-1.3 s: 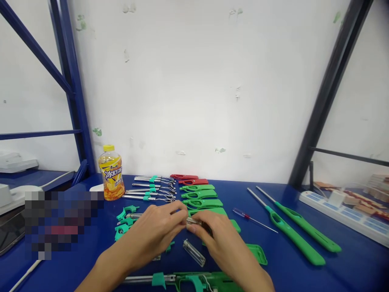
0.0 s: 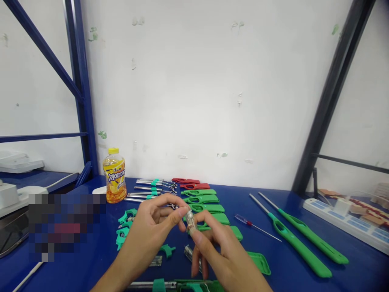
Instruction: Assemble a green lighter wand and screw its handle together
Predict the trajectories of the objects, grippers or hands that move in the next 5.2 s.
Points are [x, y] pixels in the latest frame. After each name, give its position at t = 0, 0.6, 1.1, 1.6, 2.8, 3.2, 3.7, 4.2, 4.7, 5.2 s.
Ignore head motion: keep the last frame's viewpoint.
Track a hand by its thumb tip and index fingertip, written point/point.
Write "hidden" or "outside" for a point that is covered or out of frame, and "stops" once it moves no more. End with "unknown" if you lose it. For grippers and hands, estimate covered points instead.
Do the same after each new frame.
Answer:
clear lighter gas tank: [191, 223] [190, 226] [195, 225] [191, 227] [223, 254] [223, 275] [224, 276] [223, 277] [224, 278] [229, 279]
green lighter body with metal wand: [187, 286] [187, 286] [187, 286] [187, 286] [213, 291] outside stops
left hand: [190, 205]/[189, 211] [189, 207]/[187, 214] [182, 213]/[190, 215] [174, 206]/[184, 214] [208, 286]/[211, 288] [202, 273]/[210, 284] [203, 274]/[209, 285] [201, 278]/[208, 287] [213, 287]/[212, 284] [200, 275]/[205, 286]
right hand: [188, 225]/[184, 234] [181, 231]/[175, 241] [189, 228]/[178, 223] [184, 236]/[176, 230] [223, 256]/[233, 276] [225, 278]/[225, 289] [226, 280]/[223, 288] [227, 283]/outside [228, 288]/outside outside/[226, 291]

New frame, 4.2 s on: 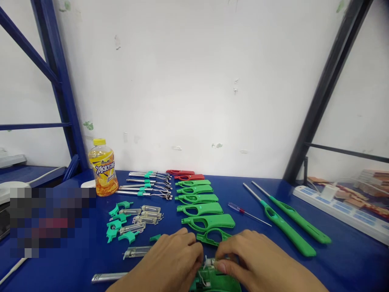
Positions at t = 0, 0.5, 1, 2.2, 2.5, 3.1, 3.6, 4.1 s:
left hand: [193, 265]/[199, 273] [204, 273]/[204, 270] [192, 262]/[197, 272] [191, 262]/[197, 269] [192, 263]/[196, 271] [191, 264]/[195, 272] [191, 264]/[196, 272] [187, 262]/[196, 274]
right hand: [218, 268]/[215, 276] [219, 273]/[217, 282] [220, 276]/[217, 275] [217, 266]/[214, 270] [216, 265]/[213, 270] [217, 264]/[216, 274] [217, 264]/[217, 276] [216, 267]/[215, 275]

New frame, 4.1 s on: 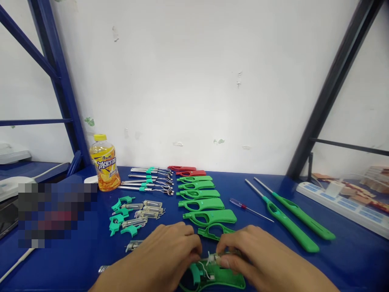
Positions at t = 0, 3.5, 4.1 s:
clear lighter gas tank: [217, 259] hidden [210, 266]
left hand: [188, 255]/[197, 267] [162, 267]/[194, 267] [160, 266]/[193, 267]

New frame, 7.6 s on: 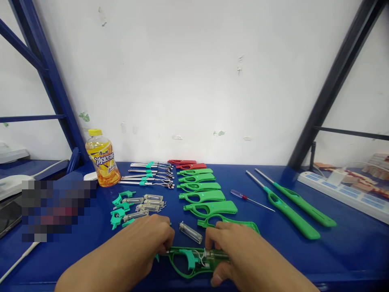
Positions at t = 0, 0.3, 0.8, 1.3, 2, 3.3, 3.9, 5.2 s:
clear lighter gas tank: [215, 255] [214, 243] [216, 242] [216, 242] hidden hidden hidden hidden
green lighter body with metal wand: [189, 259] [189, 250] [190, 250] [190, 250] [189, 251] [189, 253] [190, 257] [213, 224]
green handle cover shell: [228, 221] [228, 221] [228, 222] [222, 224] [206, 246] [204, 249] [205, 255] [230, 225]
left hand: [150, 245]/[167, 255] [152, 241]/[166, 252] [159, 246]/[169, 253] [181, 227]/[201, 215] [166, 246]/[174, 250] [158, 248]/[168, 254] [157, 255]/[172, 255] [168, 215]/[191, 215]
right hand: [222, 286]/[205, 254] [218, 263]/[206, 241] [252, 229]/[227, 214] [235, 226]/[221, 215] [213, 258]/[204, 243] [217, 260]/[208, 245] [224, 272]/[213, 253] [224, 234]/[218, 211]

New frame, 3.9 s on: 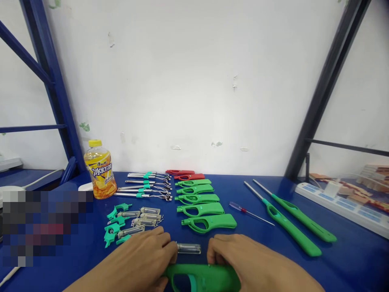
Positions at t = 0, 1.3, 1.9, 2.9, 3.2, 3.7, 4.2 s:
green lighter body with metal wand: [188, 278] [212, 241] [213, 240] [216, 235] [234, 211] [245, 200] [245, 206]
green handle cover shell: [205, 277] [230, 241] [230, 241] [245, 240] [257, 224] [265, 212] [269, 222]
left hand: [153, 276]/[169, 276] [166, 231]/[190, 231] [171, 230]/[195, 228] [178, 221]/[196, 209] [165, 205]/[184, 189] [160, 216]/[180, 226] [162, 216]/[182, 220]
right hand: outside/[213, 274] [225, 252]/[218, 226] [226, 252]/[219, 229] outside/[224, 232] [252, 271]/[238, 230] [251, 238]/[265, 225] [252, 260]/[270, 239]

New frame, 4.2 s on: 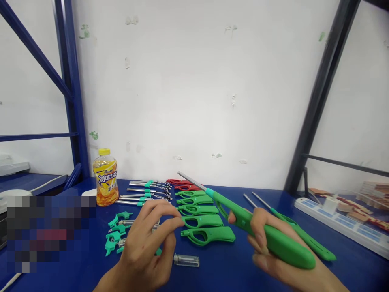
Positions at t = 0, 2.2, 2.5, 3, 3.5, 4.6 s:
green lighter body with metal wand: [241, 217] [169, 272] [171, 270] [197, 274] stops
green handle cover shell: [264, 234] [181, 272] [183, 269] [204, 274] stops
small screwdriver with clear and red handle: [246, 225] [246, 225] [247, 227] [244, 234] [243, 235] [234, 210]
left hand: [165, 223]/[184, 227] [145, 288]/[169, 254] [154, 283]/[173, 250] [146, 237]/[157, 237] [157, 243]/[155, 233] [193, 248]/[199, 252]
right hand: [247, 267]/[264, 249] [243, 222]/[239, 226] [253, 229]/[249, 221] [247, 239]/[250, 239] [245, 239]/[248, 241] [226, 214]/[237, 180]

